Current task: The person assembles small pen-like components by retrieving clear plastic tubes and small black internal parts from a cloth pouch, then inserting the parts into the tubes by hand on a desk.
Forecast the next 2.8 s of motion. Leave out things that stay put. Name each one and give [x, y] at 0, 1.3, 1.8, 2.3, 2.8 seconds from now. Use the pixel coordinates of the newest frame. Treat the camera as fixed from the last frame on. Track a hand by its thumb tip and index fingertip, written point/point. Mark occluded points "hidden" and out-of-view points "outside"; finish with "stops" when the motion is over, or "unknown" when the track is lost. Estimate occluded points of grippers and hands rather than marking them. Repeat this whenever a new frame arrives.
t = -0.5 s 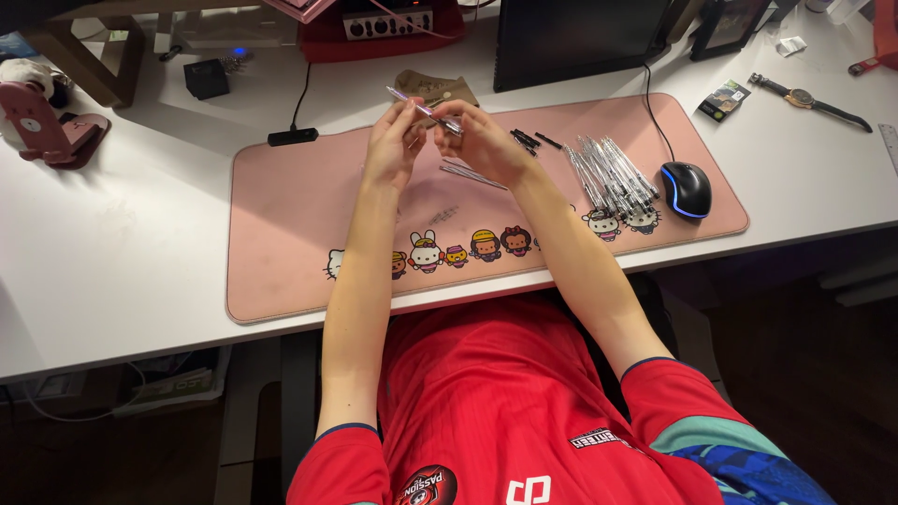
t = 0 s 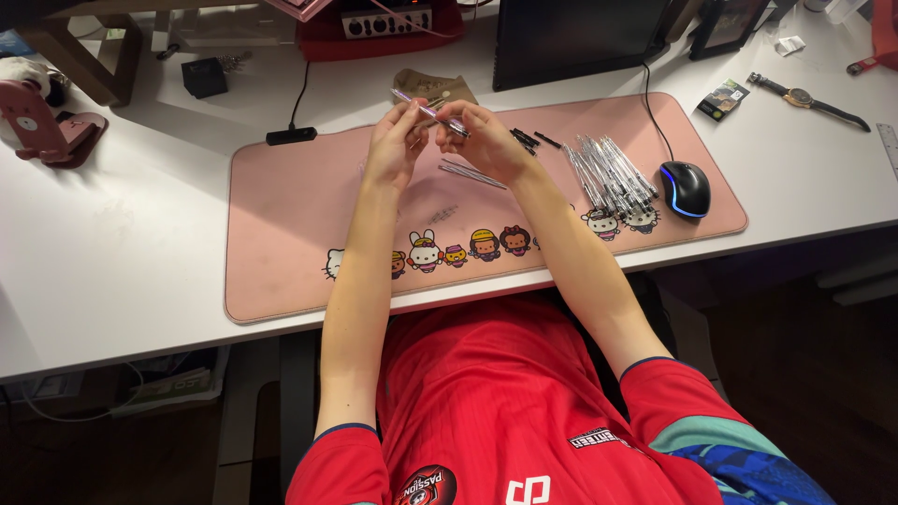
clear plastic pen with black tip: [429, 112] [436, 133] [442, 118] [473, 89] [564, 76]
left hand: [417, 101]/[423, 100] [439, 114]/[453, 106] [414, 96]/[443, 112] [439, 117]/[443, 111] [434, 113]/[440, 111]
right hand: [462, 109]/[438, 110] [466, 90]/[451, 80] [477, 84]/[467, 92] [479, 82]/[475, 80] [560, 93]/[557, 83]

